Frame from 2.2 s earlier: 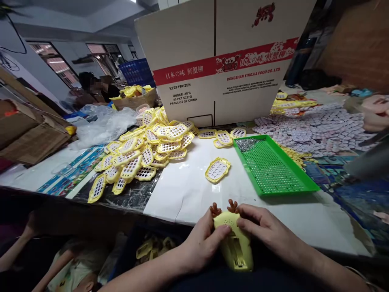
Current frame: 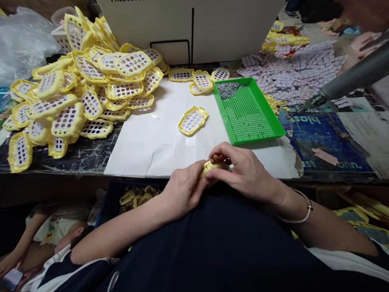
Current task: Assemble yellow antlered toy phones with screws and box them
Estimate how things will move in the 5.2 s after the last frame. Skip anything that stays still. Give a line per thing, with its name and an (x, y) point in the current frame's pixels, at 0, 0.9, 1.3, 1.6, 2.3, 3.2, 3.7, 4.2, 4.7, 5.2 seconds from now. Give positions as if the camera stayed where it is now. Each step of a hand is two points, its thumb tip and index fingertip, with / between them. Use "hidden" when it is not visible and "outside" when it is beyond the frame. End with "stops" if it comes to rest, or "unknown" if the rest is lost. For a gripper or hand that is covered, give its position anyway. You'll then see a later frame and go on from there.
yellow antlered toy phone: (211, 169) (205, 164) (203, 164) (200, 160) (192, 158) (200, 151) (198, 170) (206, 156) (216, 147) (215, 147)
gray electric screwdriver: (356, 79) (356, 79) (356, 79) (356, 79) (356, 79) (356, 79) (356, 79) (332, 31) (318, 0) (293, 24)
left hand: (207, 176)/(212, 166) (205, 173)/(205, 160) (198, 171)/(203, 162) (194, 156)/(199, 157) (188, 153)/(189, 147) (192, 157)/(195, 149) (194, 156)/(203, 162) (209, 142)/(215, 138) (219, 134)/(219, 128) (217, 134)/(217, 129)
right hand: (204, 169)/(210, 160) (210, 168)/(209, 155) (205, 166)/(202, 158) (204, 161)/(200, 147) (196, 168)/(194, 151) (205, 155)/(202, 138) (217, 163)/(212, 157) unknown

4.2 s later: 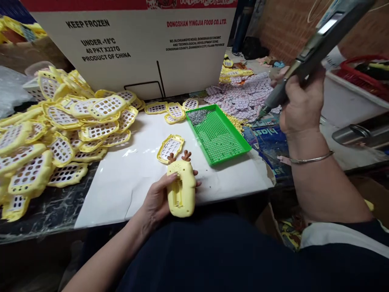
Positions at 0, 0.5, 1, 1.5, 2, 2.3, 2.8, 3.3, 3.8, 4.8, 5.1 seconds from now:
yellow antlered toy phone: (181, 187) (192, 173) (192, 173) (192, 171) (191, 171) (191, 171) (190, 170) (191, 171) (194, 175) stops
gray electric screwdriver: (246, 94) (233, 63) (224, 75) (241, 65) (222, 75) (223, 75) (240, 78) (235, 84) (239, 106) (227, 75) (232, 71)
left hand: (181, 173)/(188, 166) (192, 161)/(193, 153) (190, 161)/(192, 154) (193, 160)/(190, 156) (194, 159)/(190, 155) (193, 159)/(190, 155) (192, 158)/(190, 154) (191, 159)/(189, 154) (196, 162)/(193, 159) (193, 159)/(196, 155) (196, 162)/(196, 156)

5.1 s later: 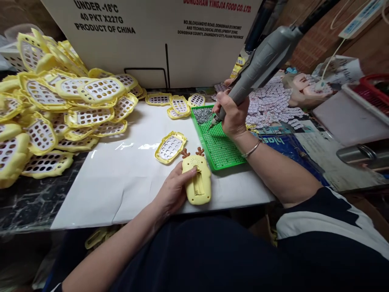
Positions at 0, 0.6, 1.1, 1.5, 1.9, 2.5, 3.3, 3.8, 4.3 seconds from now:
yellow antlered toy phone: (197, 179) (196, 181) (198, 182) (186, 173) (186, 172) (181, 168) stops
gray electric screwdriver: (258, 69) (261, 87) (262, 70) (263, 64) (243, 76) (296, 64) (288, 127) (280, 120) (272, 114)
left hand: (200, 168)/(199, 160) (202, 171)/(197, 160) (203, 172)/(199, 162) (184, 162)/(190, 154) (182, 162)/(192, 154) (178, 159)/(183, 149) (176, 158)/(181, 147) (176, 157)/(183, 149) (179, 160)/(185, 151)
right hand: (220, 89)/(225, 84) (191, 137)/(199, 115) unknown

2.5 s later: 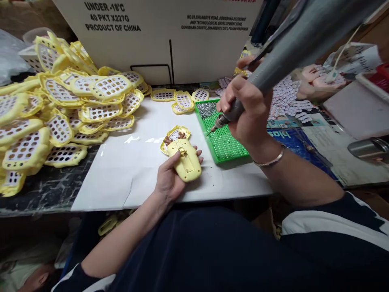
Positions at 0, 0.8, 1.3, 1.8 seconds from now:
gray electric screwdriver: (292, 50) (279, 108) (272, 103) (265, 98)
right hand: (231, 81)/(241, 70) (208, 147)/(212, 126) unknown

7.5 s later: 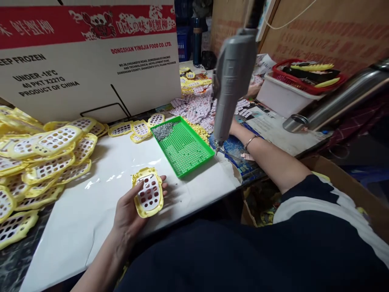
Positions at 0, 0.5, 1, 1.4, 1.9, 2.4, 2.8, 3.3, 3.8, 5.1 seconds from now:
yellow front shell with white keyhole panel: (148, 192) (146, 195) (150, 194) (147, 190) (127, 190) (108, 200) (101, 206) (103, 213) (122, 201) (136, 201)
white rubber keypad: hidden hidden hidden hidden (185, 209) (157, 208) (150, 213) (152, 206) (160, 197) (144, 182)
small yellow button piece: hidden hidden hidden (234, 131) (168, 193) (140, 193) (133, 203) (135, 206) (133, 208) (144, 213)
left hand: (146, 184)/(153, 172) (145, 186)/(151, 173) (149, 186)/(155, 174) (144, 185)/(151, 171) (131, 189)/(125, 167) (116, 200)/(106, 178) (109, 205)/(96, 180) (115, 215)/(97, 184) (90, 195)/(124, 178) (108, 189)/(143, 176)

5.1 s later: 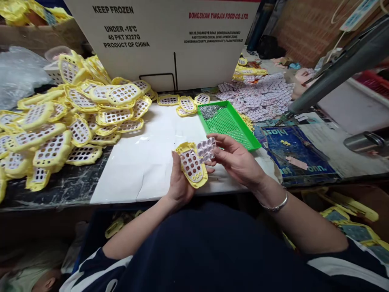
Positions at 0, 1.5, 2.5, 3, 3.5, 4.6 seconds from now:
yellow front shell with white keyhole panel: (191, 164) (192, 166) (190, 164) (198, 164) (205, 165) (161, 168)
white rubber keypad: (207, 149) (193, 167) (191, 164) (198, 164) (206, 164) (161, 167)
small yellow button piece: (197, 176) hidden (196, 178) (202, 178) (208, 177) (168, 178)
yellow back shell with circuit board: hidden hidden hidden hidden (353, 221) (205, 171)
left hand: (174, 146)/(199, 146) (169, 154)/(194, 145) (173, 146)/(199, 145) unknown
right hand: (211, 149)/(209, 138) (202, 171)/(195, 166) (289, 192)/(285, 198) (319, 223)/(319, 219) (346, 219)/(346, 217) (218, 183)/(221, 191)

